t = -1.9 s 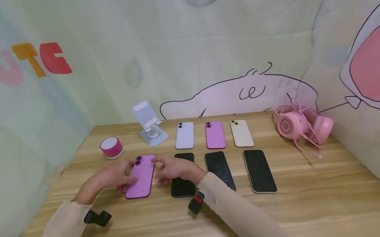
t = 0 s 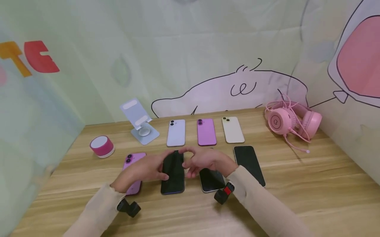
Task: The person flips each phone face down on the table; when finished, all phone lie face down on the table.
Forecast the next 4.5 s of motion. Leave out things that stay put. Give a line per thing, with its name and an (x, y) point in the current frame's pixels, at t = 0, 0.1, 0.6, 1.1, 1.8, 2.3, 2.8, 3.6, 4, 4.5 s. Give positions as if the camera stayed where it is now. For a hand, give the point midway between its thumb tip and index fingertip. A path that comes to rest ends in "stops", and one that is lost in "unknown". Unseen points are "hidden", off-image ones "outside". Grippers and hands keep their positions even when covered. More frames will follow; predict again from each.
left hand: (166, 163) (166, 163) (171, 158) (174, 153) (164, 151) (160, 153) (160, 157) (163, 163) stops
right hand: (174, 159) (174, 159) (175, 151) (175, 148) (174, 153) (172, 159) (172, 162) (174, 162) stops

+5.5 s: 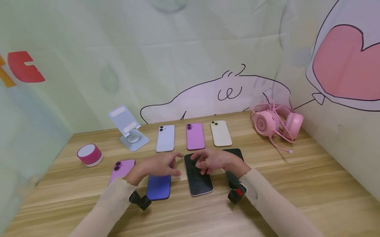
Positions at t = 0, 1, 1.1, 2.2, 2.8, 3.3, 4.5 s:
left hand: (176, 165) (187, 165) (188, 165) (193, 154) (190, 154) (184, 158) (187, 170)
right hand: (187, 162) (199, 159) (199, 158) (195, 143) (194, 147) (193, 156) (198, 156)

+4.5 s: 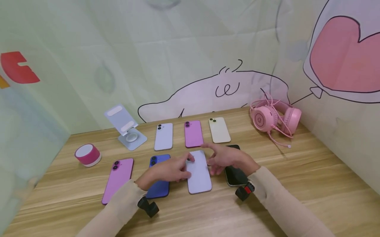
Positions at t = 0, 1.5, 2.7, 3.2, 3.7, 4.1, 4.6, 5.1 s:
white phone: (235, 167) (235, 167) (235, 165) (234, 163) (230, 162) (227, 162) (221, 165) (228, 165)
left hand: (185, 168) (208, 165) (221, 163) (222, 161) (221, 147) (222, 148) (214, 158) (214, 163)
right hand: (196, 154) (221, 151) (231, 148) (230, 143) (226, 139) (223, 141) (221, 148) (225, 149)

